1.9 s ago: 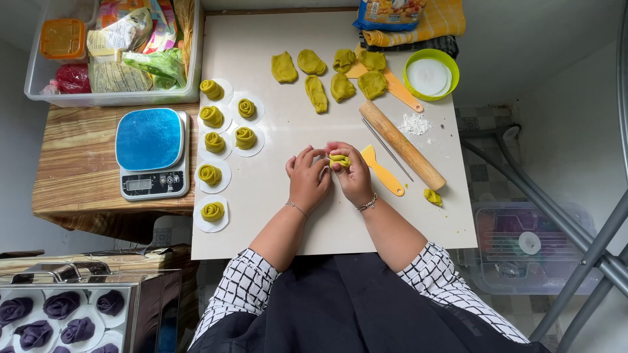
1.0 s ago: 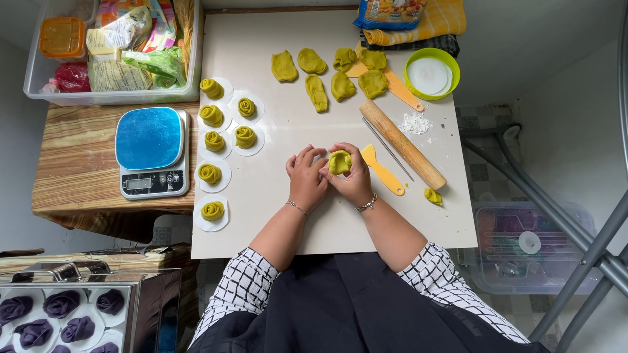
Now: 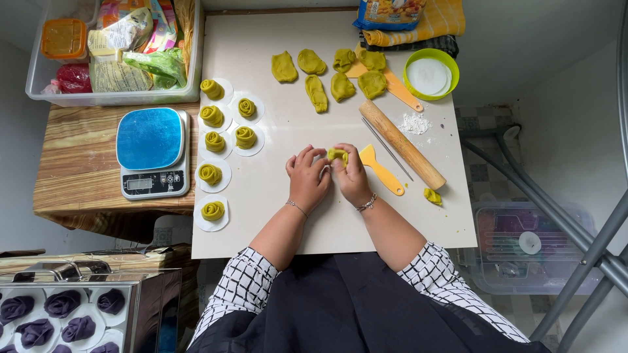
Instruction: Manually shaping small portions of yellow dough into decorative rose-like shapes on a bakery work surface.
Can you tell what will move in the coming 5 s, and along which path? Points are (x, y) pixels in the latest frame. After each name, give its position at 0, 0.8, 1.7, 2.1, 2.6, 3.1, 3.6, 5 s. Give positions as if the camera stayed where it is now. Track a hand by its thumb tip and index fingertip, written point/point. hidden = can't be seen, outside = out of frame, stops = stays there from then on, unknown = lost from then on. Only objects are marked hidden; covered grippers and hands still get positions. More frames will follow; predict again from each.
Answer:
right hand: (334, 161)/(335, 150) (334, 163)/(334, 151) (335, 161)/(337, 155) (334, 155)/(329, 152) (341, 152)/(336, 177) (328, 165)/(339, 154) (334, 155)/(326, 162) (322, 160)/(335, 143)

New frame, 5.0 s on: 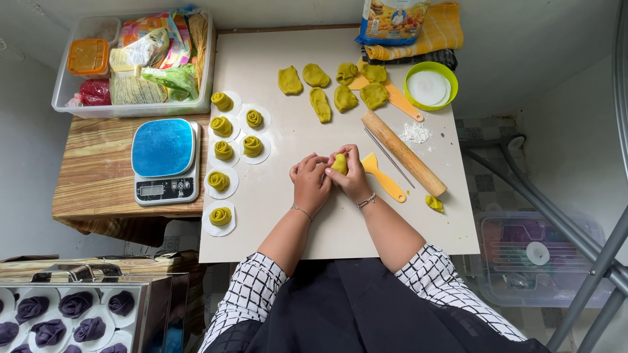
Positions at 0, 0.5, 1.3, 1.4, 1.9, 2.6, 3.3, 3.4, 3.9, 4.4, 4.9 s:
small piece of yellow dough: (339, 164) (342, 168) (343, 173) (343, 173) (340, 172) (342, 174) (350, 174) (352, 173) (337, 166) (348, 171) (349, 171)
right hand: (326, 168)/(338, 153) (325, 162)/(327, 164) (332, 155)/(332, 175) (333, 154)/(332, 177) (323, 167)/(332, 182) (324, 168)/(329, 178) (333, 164)/(334, 177) (339, 159)/(339, 179) (328, 177)/(338, 155) (335, 165)/(334, 173) (335, 162)/(335, 168)

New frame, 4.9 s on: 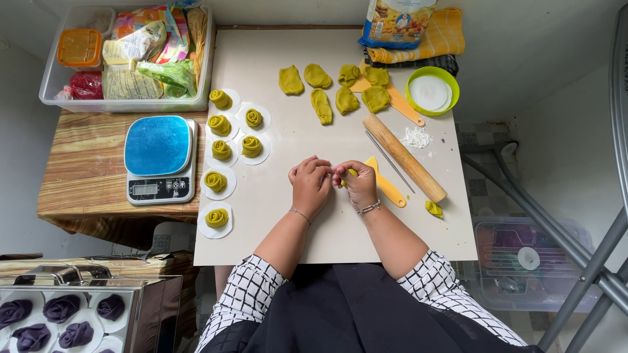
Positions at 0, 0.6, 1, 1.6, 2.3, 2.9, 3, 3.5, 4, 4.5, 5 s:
small piece of yellow dough: (350, 174) (345, 176) (342, 168) (345, 173) (352, 179) (343, 173) (346, 173) (347, 171) (344, 172) (340, 174) (335, 177)
right hand: (336, 165)/(335, 171) (325, 178)/(339, 171) (334, 168)/(330, 156) (329, 168)/(328, 164) (334, 170)/(344, 188) (332, 173)/(331, 166) (338, 167)/(329, 169) (333, 165)/(332, 165) (342, 161)/(334, 164) (352, 158)/(349, 191) (320, 183)/(333, 165)

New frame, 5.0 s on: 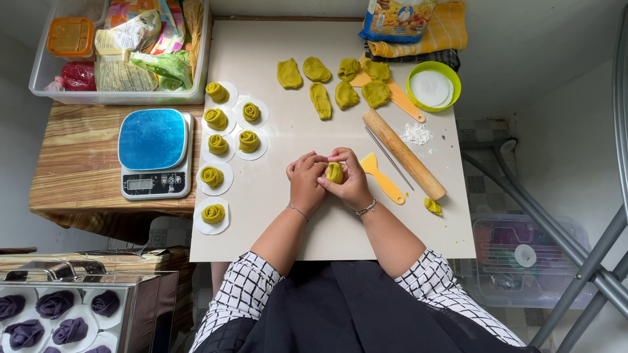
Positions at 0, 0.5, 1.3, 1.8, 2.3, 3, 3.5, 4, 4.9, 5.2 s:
small piece of yellow dough: (335, 173) (348, 171) (348, 173) (344, 167) (346, 168) (345, 167) (347, 162) (341, 167) (333, 168) (332, 174)
right hand: (319, 179)/(332, 161) (332, 161)/(332, 170) (344, 157)/(343, 170) (329, 163)/(333, 157) (326, 167)/(330, 157) (328, 166)/(336, 157) (340, 160)/(340, 148) (338, 162)/(328, 162) (320, 173)/(328, 153) (337, 161)/(325, 166)

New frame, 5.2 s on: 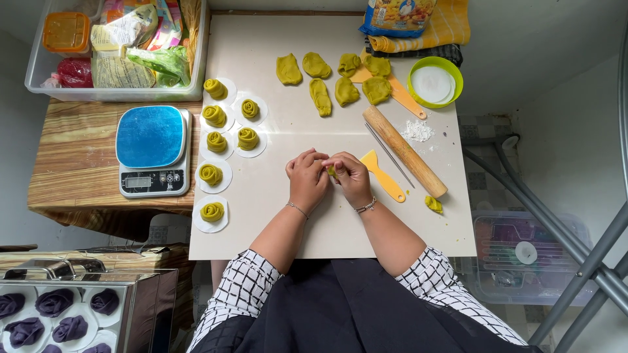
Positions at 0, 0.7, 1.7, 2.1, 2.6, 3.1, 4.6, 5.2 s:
small piece of yellow dough: (333, 172) (342, 185) (344, 163) (345, 170) (349, 160) stops
right hand: (337, 159)/(325, 163) (335, 157)/(340, 184) (331, 161)/(338, 149) (336, 160)/(333, 166) (333, 158)/(351, 149) (329, 160)/(338, 137) (348, 153)/(337, 149) (335, 160)/(346, 144)

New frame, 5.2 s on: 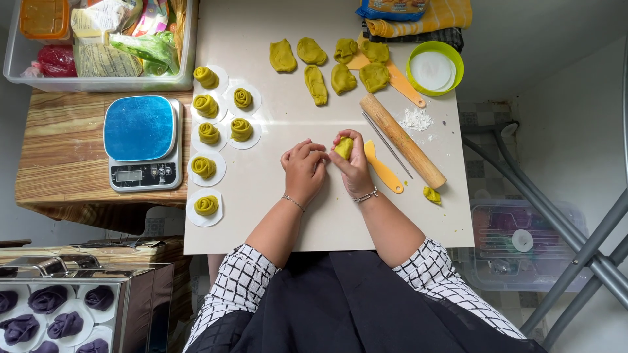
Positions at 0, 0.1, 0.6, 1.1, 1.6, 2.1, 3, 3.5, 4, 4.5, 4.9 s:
small piece of yellow dough: (343, 149) (339, 148) (347, 152) (346, 143) (344, 149) (341, 151) (338, 154) (338, 152) (333, 152) (334, 161) (334, 155)
right hand: (331, 150)/(342, 134) (340, 144)/(337, 127) (339, 143)/(339, 140) (330, 148)/(343, 128) (346, 138)/(338, 136) (342, 143)/(333, 137) (328, 153)/(325, 150) (327, 160)/(333, 142) (317, 157)/(327, 136) (325, 157)/(321, 155) (332, 152)/(327, 149)

